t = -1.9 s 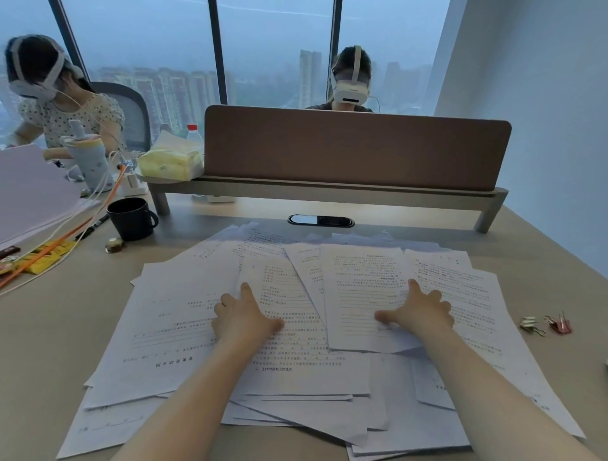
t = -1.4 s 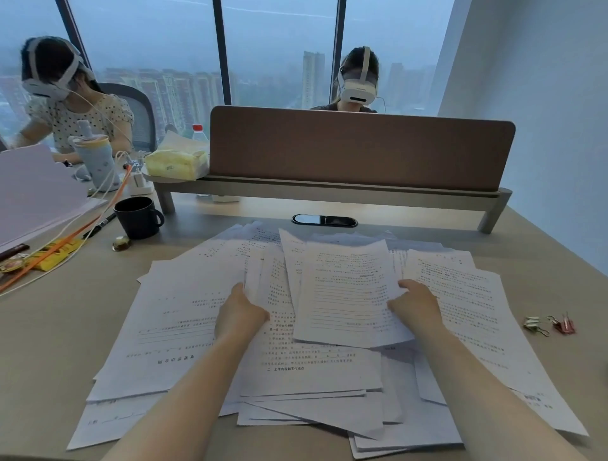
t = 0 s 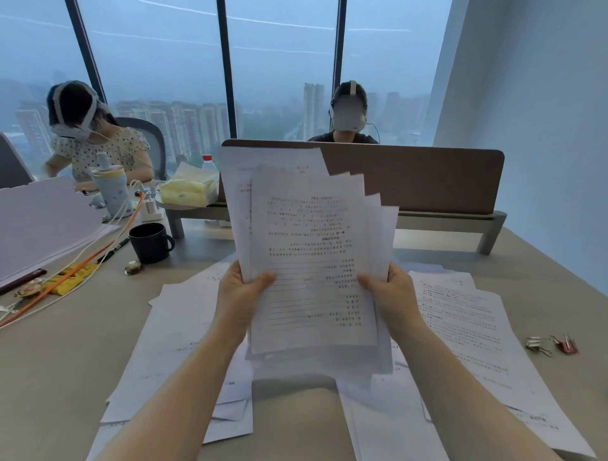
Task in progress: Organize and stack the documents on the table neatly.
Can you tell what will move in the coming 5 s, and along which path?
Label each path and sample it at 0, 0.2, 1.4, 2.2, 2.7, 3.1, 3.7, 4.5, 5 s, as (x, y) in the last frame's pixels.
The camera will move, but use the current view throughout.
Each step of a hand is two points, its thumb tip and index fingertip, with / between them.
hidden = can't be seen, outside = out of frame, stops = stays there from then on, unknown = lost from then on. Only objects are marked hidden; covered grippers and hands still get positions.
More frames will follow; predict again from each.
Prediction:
main stack of printed papers: (310, 266) (306, 237) (301, 325) (304, 336) (303, 336) (316, 337) (316, 353) (278, 341) (277, 349)
bunch of densely printed pages: (465, 342) (465, 342) (465, 342) (469, 345) (464, 342) (456, 348) (456, 359) (408, 367) (411, 368)
left hand: (277, 274)/(268, 257) (279, 256)/(268, 240) (268, 330)/(263, 326) (271, 345)/(265, 340) (270, 344)/(264, 340) (282, 342)/(276, 337) (282, 359)/(275, 353) (243, 350)/(235, 344) (241, 360)/(234, 352)
right hand: (360, 275)/(361, 266) (355, 261)/(357, 255) (388, 348)/(408, 326) (405, 371)/(413, 346) (430, 355)/(422, 340) (456, 380)/(446, 383) (448, 409)/(427, 375) (414, 410)/(377, 390) (408, 456)/(364, 398)

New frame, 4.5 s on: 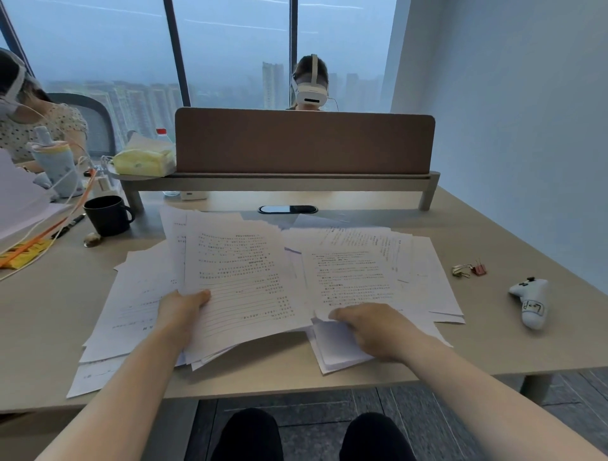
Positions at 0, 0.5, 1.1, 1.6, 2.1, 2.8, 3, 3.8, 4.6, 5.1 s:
main stack of printed papers: (242, 283) (242, 290) (242, 291) (244, 296) (225, 310) (239, 282) (235, 281) (231, 285) (231, 295) (229, 294)
bunch of densely printed pages: (351, 288) (353, 288) (353, 284) (283, 260) (259, 282) hidden hidden hidden hidden hidden
thin bunch of printed pages: hidden hidden hidden (307, 224) (307, 224) (307, 224) (297, 221) (278, 232) (283, 279) (294, 277)
left hand: (210, 293)/(203, 291) (209, 301)/(203, 297) (209, 301)/(205, 298) (215, 302)/(218, 301) (217, 282)/(220, 289) (202, 305)/(200, 293) (198, 303)/(195, 289) (196, 307)/(195, 294) (190, 320)/(187, 305) (189, 321)/(187, 305)
right hand: (357, 321)/(329, 312) (353, 354)/(318, 319) (357, 309)/(344, 306) (296, 288)/(286, 270) (248, 320)/(228, 298) (309, 288)/(301, 268) (315, 282)/(314, 265) (321, 267)/(319, 272) (315, 326)/(317, 319) (328, 296)/(325, 292)

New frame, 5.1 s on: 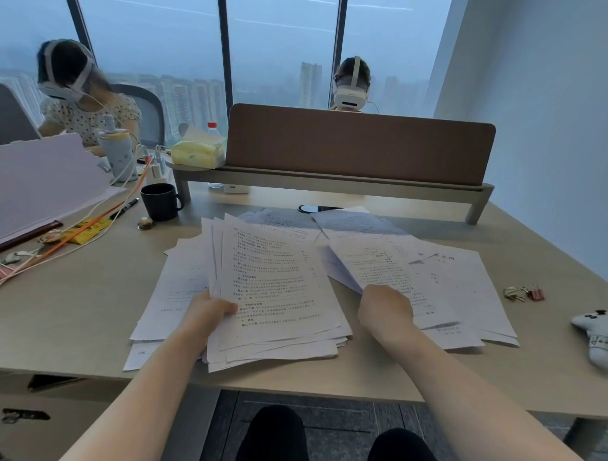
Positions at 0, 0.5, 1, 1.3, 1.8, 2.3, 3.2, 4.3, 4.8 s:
main stack of printed papers: (274, 290) (263, 288) (251, 300) (262, 293) (258, 260) (290, 202) (318, 243) (339, 272) (339, 273)
thin bunch of printed pages: (391, 285) (298, 234) (252, 246) (252, 250) hidden hidden hidden hidden hidden
bunch of sparsely printed forms: (174, 290) (174, 290) (174, 290) (174, 290) (174, 290) (174, 290) (174, 290) (218, 288) (192, 266)
left hand: (235, 312)/(233, 296) (233, 305)/(236, 295) (230, 271)/(238, 285) (243, 292)/(241, 283) (224, 277)/(222, 262) (260, 233)/(256, 227) (226, 267)/(215, 263) (183, 308)/(169, 300) (152, 274)/(149, 266)
right hand: (373, 303)/(369, 299) (320, 274)/(316, 269) (257, 300)/(256, 296) (237, 304)/(249, 316) (301, 262)/(319, 245) (345, 230)/(345, 232) (356, 250)/(349, 250) (370, 283)/(369, 282) (369, 284)/(368, 281)

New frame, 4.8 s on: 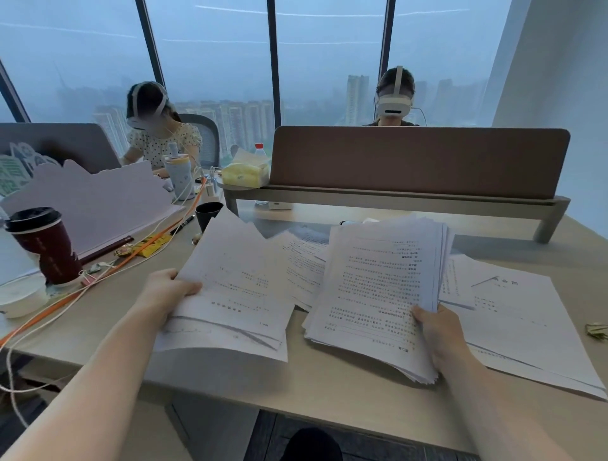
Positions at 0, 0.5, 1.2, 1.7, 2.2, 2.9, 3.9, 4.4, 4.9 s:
main stack of printed papers: (380, 295) (371, 293) (327, 289) (315, 288) (332, 282) (375, 287) stops
bunch of sparsely printed forms: (233, 285) (211, 250) (232, 239) (294, 275) hidden hidden hidden hidden hidden
fanned bunch of text pages: (304, 264) (304, 264) (304, 264) (304, 264) (304, 264) (304, 264) (286, 237) stops
left hand: (199, 289)/(198, 282) (175, 251)/(170, 243) (194, 245)/(188, 239) (260, 286)/(254, 282) (293, 288)/(292, 277) (268, 270)/(242, 268) (243, 261)/(231, 257) (250, 272)/(228, 269) (240, 262)/(236, 256)
right hand: (413, 309)/(412, 305) (405, 311)/(403, 305) (355, 304)/(352, 296) (353, 298)/(349, 294) (368, 298)/(366, 289) (408, 305)/(408, 298) (404, 300)/(404, 293) stops

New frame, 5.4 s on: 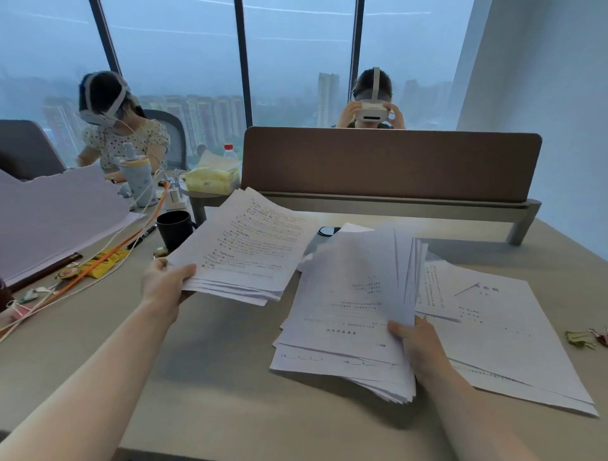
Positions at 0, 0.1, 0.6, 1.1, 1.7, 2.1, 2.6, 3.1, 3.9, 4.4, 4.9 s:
main stack of printed papers: (351, 306) (349, 308) (339, 318) (339, 310) (319, 261) (317, 261) (298, 276) (280, 297) (276, 300) stops
fanned bunch of text pages: (247, 247) (266, 255) (344, 316) hidden hidden hidden hidden hidden hidden hidden hidden
few printed contract sheets: hidden hidden (370, 249) (370, 249) (370, 249) (370, 249) (370, 249) (370, 249) (350, 255) (368, 265) (371, 268)
left hand: (196, 267)/(179, 259) (211, 273)/(194, 264) (277, 317)/(266, 311) (280, 327)/(279, 327) (286, 283)/(276, 269) (278, 290)/(268, 278) (265, 301)/(267, 291) (246, 316)/(247, 309) stops
right hand: (388, 325)/(386, 314) (385, 327)/(382, 317) (379, 310)/(377, 310) (373, 332)/(372, 314) (359, 296)/(358, 283) (340, 297)/(336, 293) (338, 273)/(331, 273) (363, 290)/(357, 281) (375, 285)/(375, 283) (376, 274)/(371, 276) (355, 295)/(356, 293)

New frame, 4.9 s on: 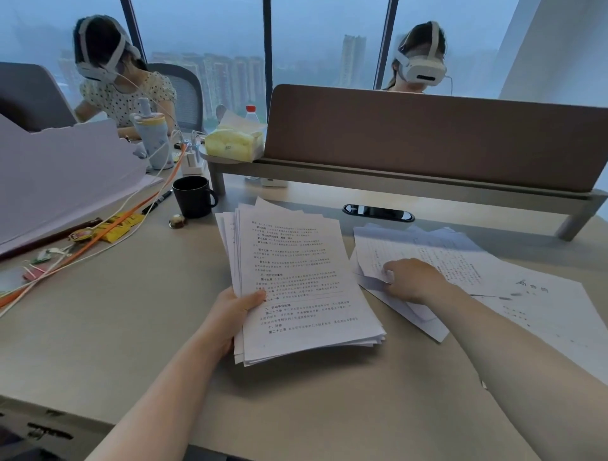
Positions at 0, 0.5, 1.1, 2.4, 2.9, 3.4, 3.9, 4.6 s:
main stack of printed papers: (299, 282) (300, 283) (300, 284) (275, 294) (305, 290) stops
few printed contract sheets: (427, 261) (418, 261) (418, 259) (289, 279) hidden hidden hidden hidden
sheet with a few text lines: (457, 277) (457, 277) (457, 277) (457, 277) (457, 277) (427, 262) (438, 254) (431, 273)
left hand: (265, 296)/(267, 287) (265, 297)/(267, 288) (265, 297)/(268, 289) (277, 298)/(273, 284) (274, 303)/(268, 284) stops
right hand: (386, 283)/(386, 281) (388, 278)/(387, 276) (385, 271)/(385, 266) (271, 236)/(281, 233) (389, 273)/(381, 265) (446, 299)/(430, 276) (473, 291)/(463, 287) (429, 309)/(411, 288)

